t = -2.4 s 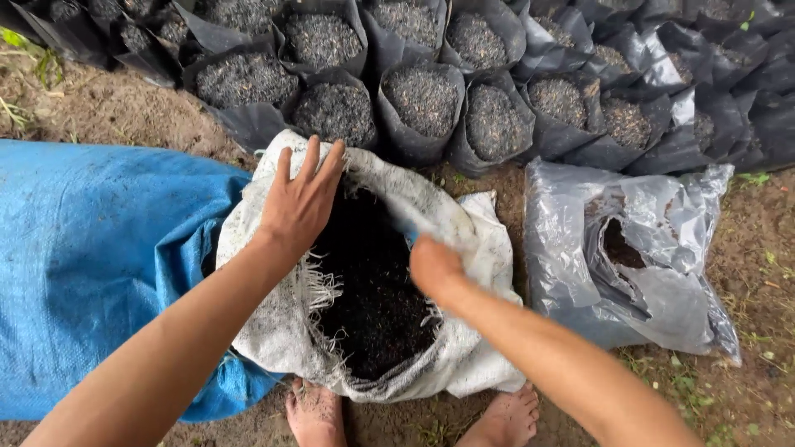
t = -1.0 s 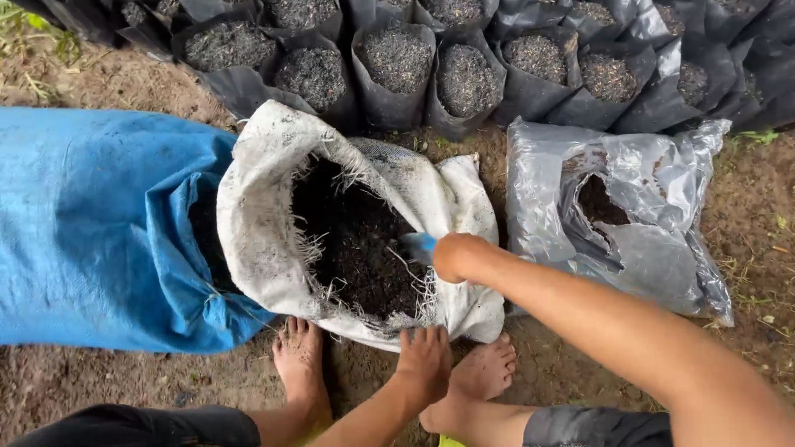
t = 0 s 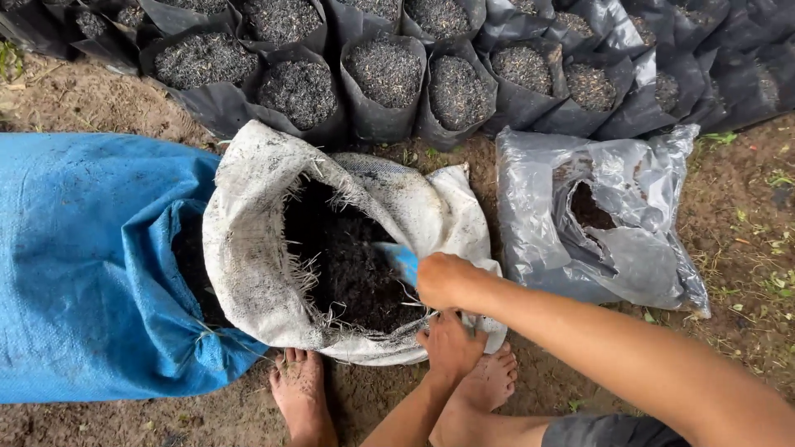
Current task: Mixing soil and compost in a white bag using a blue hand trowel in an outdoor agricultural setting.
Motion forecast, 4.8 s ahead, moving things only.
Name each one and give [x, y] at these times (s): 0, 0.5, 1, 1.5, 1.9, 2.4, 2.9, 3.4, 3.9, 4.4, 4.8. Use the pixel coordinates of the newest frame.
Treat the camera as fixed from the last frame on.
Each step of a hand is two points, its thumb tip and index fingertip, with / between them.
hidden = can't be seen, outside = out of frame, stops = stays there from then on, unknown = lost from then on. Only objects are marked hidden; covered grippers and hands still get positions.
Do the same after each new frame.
blue hand trowel: [402, 260] [418, 233] [412, 247] [434, 273] [410, 251] [421, 247] [426, 251] [408, 246] [406, 224] [408, 239] [433, 252]
left hand: [478, 331]/[458, 319] [498, 343]/[486, 314] [507, 338]/[497, 296] [521, 343]/[505, 306] [520, 345]/[506, 319] [519, 346]/[506, 308] [515, 347]/[506, 298] [512, 350]/[508, 298] [513, 346]/[502, 325] [516, 340]/[517, 292] [518, 343]/[505, 294]
right hand: [436, 288]/[440, 297] [420, 269]/[422, 278] [438, 280]/[439, 286] [457, 295]/[452, 279] [438, 274]/[443, 264] [449, 266]/[449, 256] [414, 287]/[426, 282] [436, 260]/[452, 265] [439, 238]/[438, 252] [436, 258]/[434, 277] [468, 266]/[472, 261]

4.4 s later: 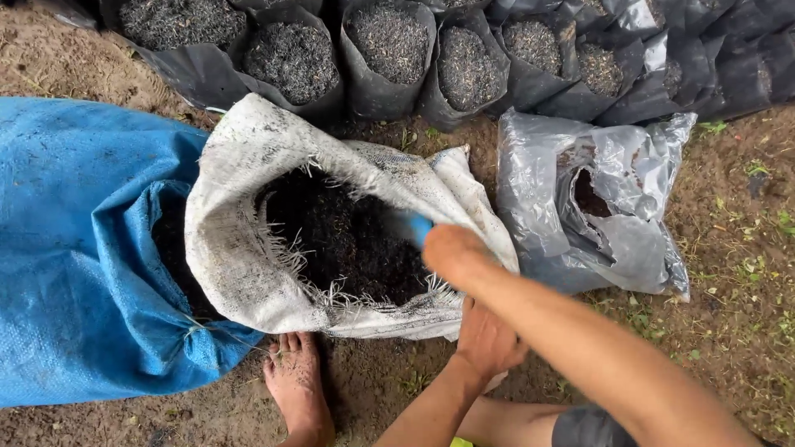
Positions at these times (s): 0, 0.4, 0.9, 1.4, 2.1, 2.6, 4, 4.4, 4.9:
blue hand trowel: [415, 228] [440, 242] [427, 264] [432, 290] [430, 296] [427, 297] [379, 251] [389, 234] [371, 241]
left hand: [524, 332]/[525, 284] [527, 335]/[514, 286] [526, 346]/[512, 335] [516, 343]/[509, 301] [520, 351]/[511, 309] [523, 344]/[510, 299] [523, 357]/[514, 311] [518, 359]/[508, 311] [524, 371]/[512, 323]
right hand: [444, 249]/[441, 268] [478, 257]/[479, 251] [452, 288]/[455, 279] [440, 286]/[444, 278] [447, 295]/[455, 302] [439, 297]/[455, 307] [397, 263]/[413, 260] [413, 253]/[418, 255] [398, 263]/[408, 266]

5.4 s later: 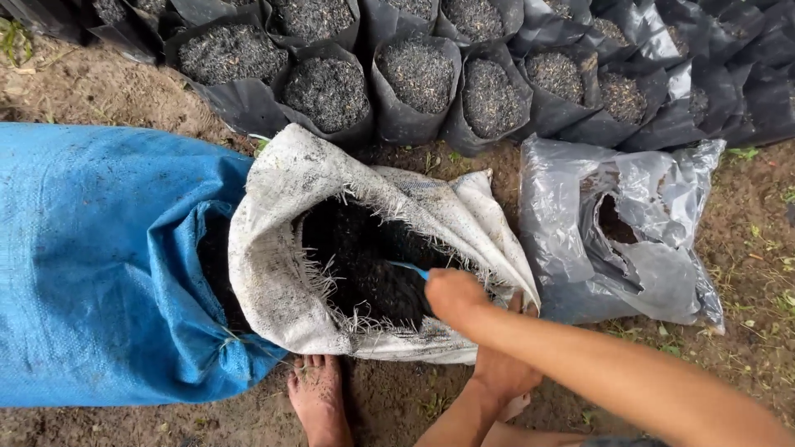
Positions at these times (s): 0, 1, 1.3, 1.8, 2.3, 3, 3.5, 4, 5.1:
blue hand trowel: [412, 268] [462, 240] [424, 258] [410, 251] [403, 256] [416, 244] [425, 235] [431, 244] hidden
white woven sack of soil: [375, 253] [371, 260] [378, 258] [370, 246] [372, 243] [371, 245] [374, 246] [365, 236] [367, 242]
left hand: [533, 409]/[522, 359] [405, 183]/[406, 185] [409, 136]/[405, 140] [395, 105]/[401, 109] [406, 94]/[405, 101] [413, 121]/[425, 122] [416, 127]/[445, 108] [451, 196]/[450, 200] [485, 194]/[492, 193]
right hand: [437, 288]/[446, 287] [478, 261]/[477, 264] [440, 294]/[439, 303] [425, 278]/[434, 282] [424, 283]/[435, 286] [429, 213]/[432, 222] [425, 264]/[433, 269] [430, 276]/[435, 283] [475, 261]/[476, 269]

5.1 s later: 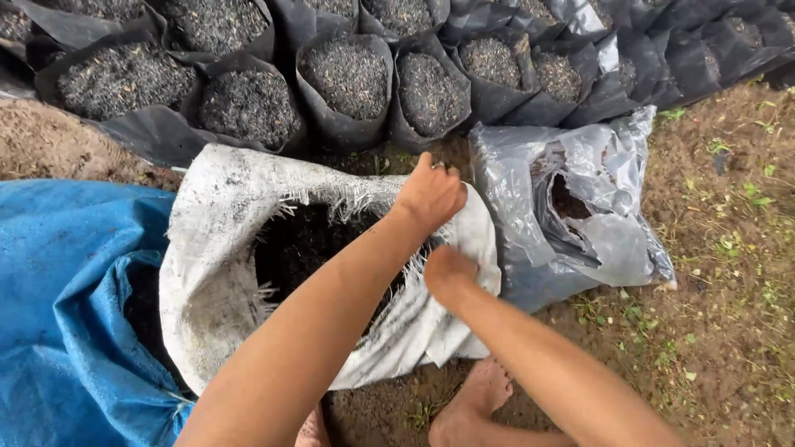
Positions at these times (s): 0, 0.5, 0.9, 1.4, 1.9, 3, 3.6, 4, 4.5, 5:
blue hand trowel: hidden hidden hidden hidden hidden hidden hidden hidden [424, 307] [408, 312]
white woven sack of soil: [325, 266] [325, 264] [324, 260] [320, 261] [325, 257] [322, 268] [325, 290] [326, 290] [331, 287] [333, 290]
left hand: [441, 198]/[447, 195] [451, 205]/[456, 206] [446, 197]/[450, 199] [446, 196]/[453, 192] [449, 192]/[458, 191] [436, 259]/[434, 257] [422, 424]/[466, 390] [430, 439]/[479, 402] [433, 433]/[486, 393] [436, 431]/[477, 391]
right hand: [442, 263]/[444, 270] [439, 281]/[443, 281] [453, 258]/[455, 254] [451, 271]/[452, 276] [439, 243]/[441, 250] [481, 308]/[478, 303] [477, 318]/[470, 293] [490, 333]/[476, 339] [453, 339]/[442, 349] [445, 340]/[437, 334]

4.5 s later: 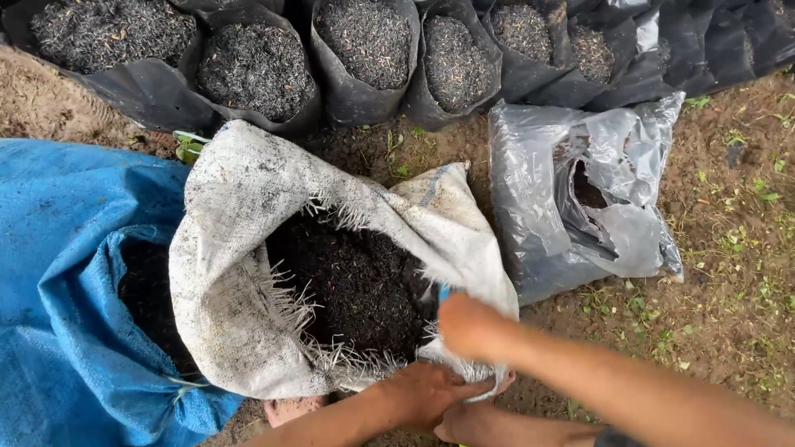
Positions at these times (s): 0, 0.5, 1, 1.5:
blue hand trowel: [439, 296] [421, 301] [405, 309] [401, 296]
left hand: [444, 423]/[499, 384] [446, 420]/[489, 381] [440, 423]/[487, 387] [383, 238]/[394, 233]
right hand: [468, 330]/[456, 340] [460, 331]/[452, 324] [432, 331]/[415, 309] [434, 327]/[428, 320]

